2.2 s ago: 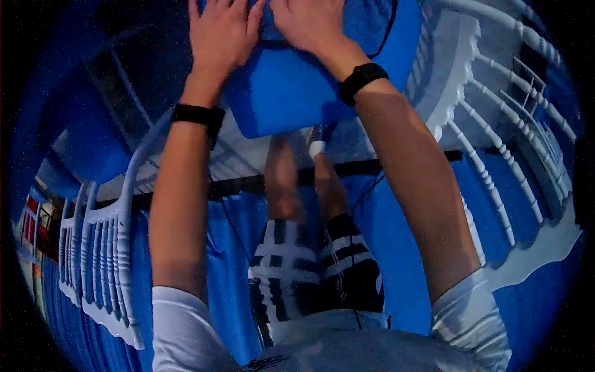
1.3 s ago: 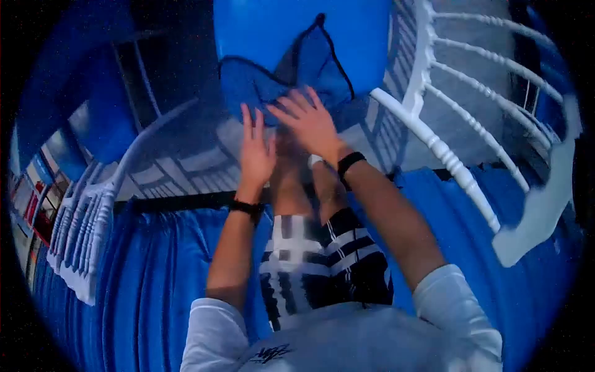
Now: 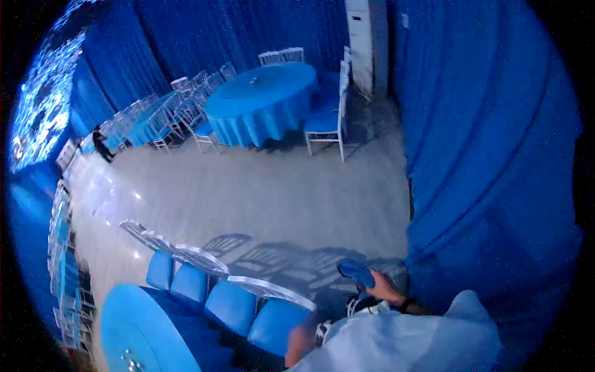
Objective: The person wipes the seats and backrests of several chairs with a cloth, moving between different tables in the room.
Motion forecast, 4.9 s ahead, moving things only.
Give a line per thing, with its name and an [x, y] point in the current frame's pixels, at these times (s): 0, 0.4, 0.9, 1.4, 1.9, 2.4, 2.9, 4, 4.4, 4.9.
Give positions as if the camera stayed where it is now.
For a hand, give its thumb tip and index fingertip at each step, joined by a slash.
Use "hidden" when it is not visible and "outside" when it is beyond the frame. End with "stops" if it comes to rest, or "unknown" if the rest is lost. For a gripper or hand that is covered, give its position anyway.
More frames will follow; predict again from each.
blue cleaning cloth with black trim: [356, 272] [315, 247] [306, 207] [271, 196] [251, 189] [238, 186] hidden hidden [115, 215] [89, 204]
left hand: [319, 324]/[314, 315] [319, 265]/[310, 258] [309, 204]/[302, 210] [260, 203]/[256, 207] [241, 190]/[240, 191] [247, 178]/[247, 184] [221, 181]/[223, 184] [160, 190]/[162, 191] [118, 209]/[118, 211] [88, 203]/[88, 203]
right hand: [364, 290]/[369, 274] [321, 254]/[319, 247] [313, 213]/[302, 216] [286, 168]/[285, 171] [271, 145]/[272, 148] [257, 132]/[259, 133] [202, 140]/[202, 142] [127, 177]/[128, 179] [109, 189]/[110, 191] [93, 201]/[90, 203]

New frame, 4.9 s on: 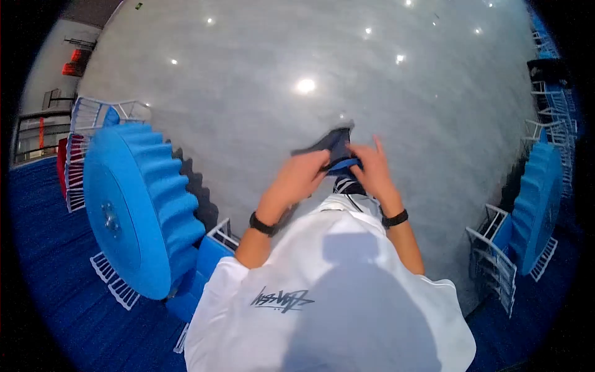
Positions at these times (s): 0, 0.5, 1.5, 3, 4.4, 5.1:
blue cleaning cloth with black trim: [333, 151] outside outside outside outside outside
left hand: [323, 172]/[321, 164] [271, 21]/[265, 18] outside outside outside outside
right hand: [355, 168]/[350, 146] outside outside outside outside outside

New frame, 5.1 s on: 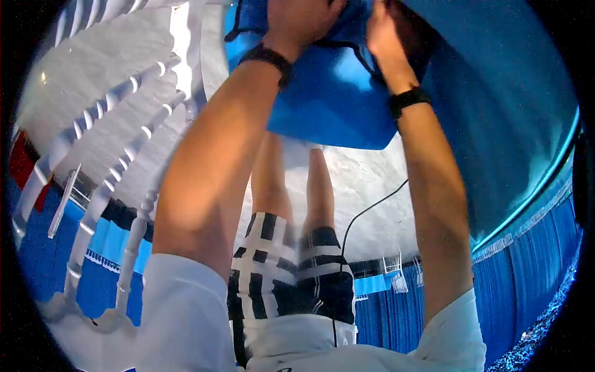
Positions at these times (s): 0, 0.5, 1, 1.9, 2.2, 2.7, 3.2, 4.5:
blue cleaning cloth with black trim: [321, 26] [295, 40] [303, 70] [381, 47] [363, 50] [350, 99] [369, 74] [297, 57]
left hand: outside [277, 24]/outside [286, 85]/[255, 64] [412, 15]/outside [414, 61]/[421, 34] [349, 144]/[362, 123] [377, 98]/[391, 72] [260, 46]/[225, 31]
right hand: [374, 10]/[382, 5] [288, 30]/outside [307, 117]/[301, 87] [397, 37]/[408, 15] [399, 74]/[417, 58] [354, 151]/[366, 133] [375, 105]/[388, 88] [272, 59]/[274, 24]

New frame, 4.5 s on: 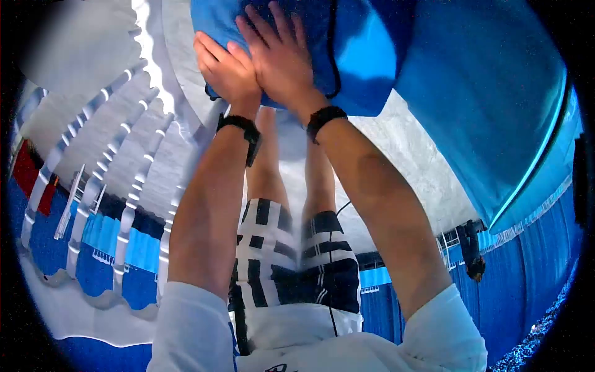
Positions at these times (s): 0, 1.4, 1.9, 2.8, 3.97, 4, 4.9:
blue cleaning cloth with black trim: [270, 46] [287, 8] [276, 28] [273, 40] [334, 53] [334, 50] [355, 10]
left hand: [234, 41]/[201, 32] outside [240, 4]/outside [225, 13]/outside [343, 80]/[352, 51] [345, 76]/[355, 47] outside
right hand: [245, 51]/[242, 19] outside [256, 17]/outside [251, 43]/[245, 9] [357, 66]/[363, 42] [358, 63]/[365, 38] outside

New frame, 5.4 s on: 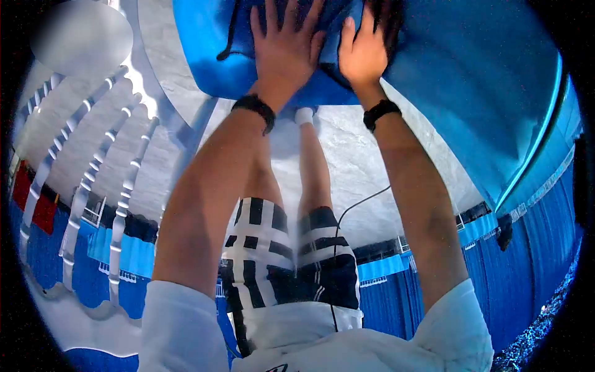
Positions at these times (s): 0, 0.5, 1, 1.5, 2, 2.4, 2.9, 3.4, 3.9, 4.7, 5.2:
blue cleaning cloth with black trim: [311, 33] [312, 60] [307, 73] [276, 80] [253, 98] [211, 90] [215, 91] [216, 102] [212, 92] [177, 117] [175, 109]
left hand: [327, 31]/outside [309, 115]/[310, 86] [278, 106]/[274, 102] [239, 95]/[237, 91] [212, 118]/[218, 110] [200, 142]/[187, 132] [171, 159]/[169, 153] [172, 159]/[170, 155] [173, 160]/[170, 156] [176, 161]/[169, 153] [184, 151]/[147, 141]
right hand: [351, 19]/[367, 3] [330, 105]/[346, 83] [345, 88]/[347, 92] [304, 95]/[295, 89] [278, 106]/[272, 111] [196, 112]/[191, 101] [192, 115]/[186, 105] [206, 125]/[207, 121] [195, 112]/[196, 104] [200, 143]/[195, 134] [199, 132]/[179, 127]

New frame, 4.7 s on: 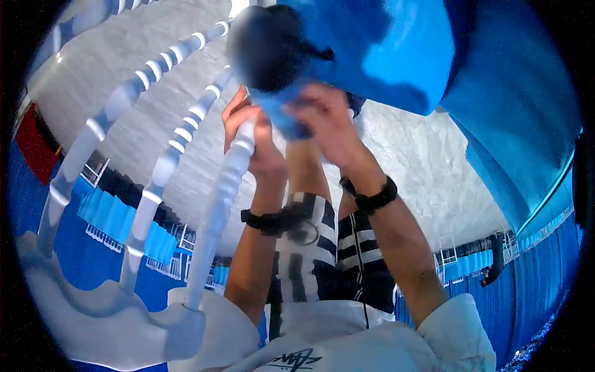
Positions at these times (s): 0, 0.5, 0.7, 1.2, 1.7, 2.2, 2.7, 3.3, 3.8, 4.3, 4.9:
blue cleaning cloth with black trim: [277, 70] [270, 62] [270, 62] [267, 66] [262, 70] [266, 70] [330, 92] [280, 74] [305, 91] [386, 54] [364, 41]
left hand: [263, 116]/[255, 105] [282, 107]/[228, 84] [278, 111]/[231, 85] [275, 109]/[232, 82] [273, 110]/[229, 86] [263, 117]/[229, 84] [266, 113]/[237, 83] [269, 110]/[232, 81] [273, 112]/[243, 80] [276, 113]/[249, 84] [283, 112]/[256, 81]
right hand: [298, 105]/[290, 95] [290, 96]/[269, 83] [290, 100]/[271, 88] [289, 110]/[273, 93] [282, 102]/[265, 86] [286, 105]/[265, 92] [330, 108]/[324, 101] [283, 103]/[272, 99] [322, 107]/[318, 102] [400, 94]/[394, 81] [388, 14]/outside

